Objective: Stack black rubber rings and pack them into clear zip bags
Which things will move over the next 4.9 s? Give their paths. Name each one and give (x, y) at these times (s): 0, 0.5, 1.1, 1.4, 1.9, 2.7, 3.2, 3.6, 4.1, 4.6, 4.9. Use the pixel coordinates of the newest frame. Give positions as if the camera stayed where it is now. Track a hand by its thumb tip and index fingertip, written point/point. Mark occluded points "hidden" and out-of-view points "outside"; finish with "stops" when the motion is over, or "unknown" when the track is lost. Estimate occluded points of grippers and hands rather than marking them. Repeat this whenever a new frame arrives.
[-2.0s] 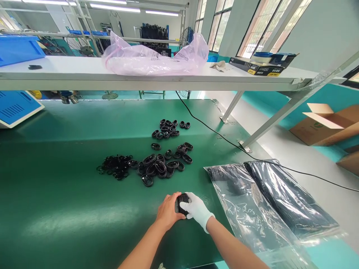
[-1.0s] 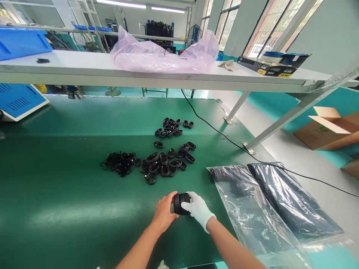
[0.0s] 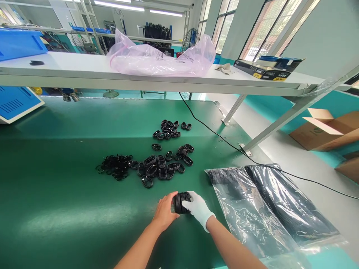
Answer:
stack of black rubber rings: (182, 203) (182, 201) (182, 202) (182, 202) (179, 204) (179, 203) (179, 204) (176, 205) stops
small bundle of black rings: (147, 182) (147, 182) (147, 182) (147, 182) (147, 182) (146, 183) (167, 207) (167, 208) hidden hidden hidden
small bundle of black rings: hidden hidden (166, 201) (169, 204) (172, 205) hidden hidden hidden hidden hidden hidden
left hand: (177, 216)/(177, 193) (177, 218)/(178, 194) (165, 212)/(168, 208) (168, 212)/(167, 192) (175, 218)/(175, 194) (152, 190)/(152, 187) (165, 218)/(166, 196) (169, 221)/(170, 197) (169, 220)/(170, 197) (170, 221)/(170, 197) (176, 223)/(170, 202)
right hand: (184, 202)/(184, 195) (179, 203)/(184, 196) (179, 204)/(185, 196) (179, 204)/(185, 195) (179, 205)/(185, 195) (175, 208)/(184, 198) (175, 208)/(183, 198) (175, 208)/(183, 198) (175, 208)/(184, 197) (172, 209)/(188, 189) (176, 209)/(185, 187)

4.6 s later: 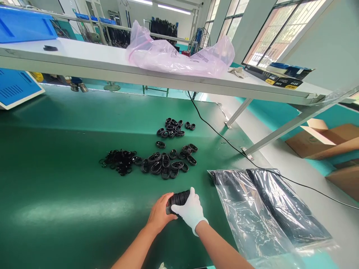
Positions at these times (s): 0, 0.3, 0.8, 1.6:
left hand: (175, 217)/(174, 195) (180, 220)/(174, 199) (179, 221)/(174, 200) (176, 209)/(173, 192)

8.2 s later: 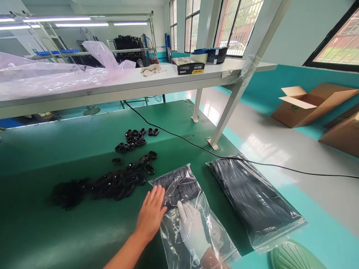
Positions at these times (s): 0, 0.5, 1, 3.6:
stack of black rubber rings: (178, 200) (185, 192) (181, 190) (180, 198)
partly filled clear zip bag: (190, 217) (187, 210) (184, 202) (190, 215)
left hand: (166, 207)/(166, 191) (181, 188)/(186, 182) (185, 187)/(189, 181) (163, 195)/(163, 197)
right hand: (178, 218)/(179, 206) (193, 206)/(194, 193) (190, 210)/(190, 201) (186, 217)/(179, 206)

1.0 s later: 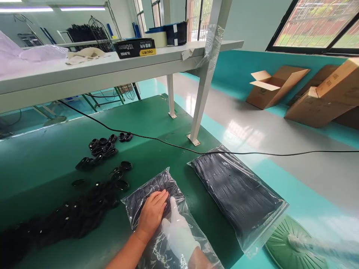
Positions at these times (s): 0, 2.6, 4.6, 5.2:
stack of black rubber rings: (162, 205) (160, 217) hidden hidden
partly filled clear zip bag: (165, 220) (171, 238) (181, 233) (181, 233)
small bundle of black rings: hidden hidden (85, 226) (95, 251)
left hand: (164, 203)/(169, 192) (140, 218)/(141, 219) (85, 234)/(92, 223) (94, 267)/(97, 265)
right hand: (173, 230)/(173, 217) (169, 241)/(160, 228) unknown

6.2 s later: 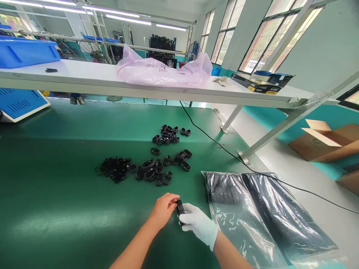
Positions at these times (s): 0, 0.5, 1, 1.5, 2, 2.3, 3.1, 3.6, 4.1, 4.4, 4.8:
small bundle of black rings: hidden hidden hidden hidden hidden hidden (160, 179) (160, 179) (162, 206) (162, 202) (170, 214)
left hand: (170, 204)/(179, 198) (162, 211)/(172, 195) (181, 222)/(181, 198) (182, 224)/(182, 199) (178, 199)/(178, 202) (167, 186)/(168, 183) (176, 225)/(176, 199) (175, 212)/(174, 195) (161, 219)/(163, 214) (160, 216)/(166, 197) (170, 229)/(172, 203)
right hand: (181, 217)/(178, 209) (183, 217)/(183, 207) (186, 213)/(183, 200) stops

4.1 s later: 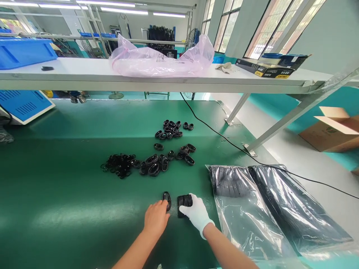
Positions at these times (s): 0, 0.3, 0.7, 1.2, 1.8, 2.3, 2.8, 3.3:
small bundle of black rings: (167, 200) (167, 196) (174, 208) hidden hidden hidden hidden hidden
small bundle of black rings: hidden hidden hidden hidden (164, 198) (169, 204) (174, 204) hidden
left hand: (166, 212)/(167, 207) (165, 210)/(170, 191) (175, 221)/(177, 197) (182, 217)/(180, 193) (166, 206)/(165, 206) (168, 216)/(171, 193) (175, 216)/(174, 193) (174, 216)/(174, 194)
right hand: (183, 207)/(189, 194) (183, 207)/(189, 195) (182, 207)/(189, 194) (182, 204)/(194, 188) (180, 205)/(193, 190) (180, 205)/(192, 190) (180, 205)/(191, 192) (179, 206)/(195, 186)

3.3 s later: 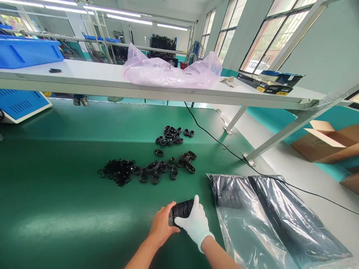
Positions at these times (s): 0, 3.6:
stack of black rubber rings: (182, 211) (271, 244)
right hand: (180, 216)/(197, 194) (268, 249)/(283, 231)

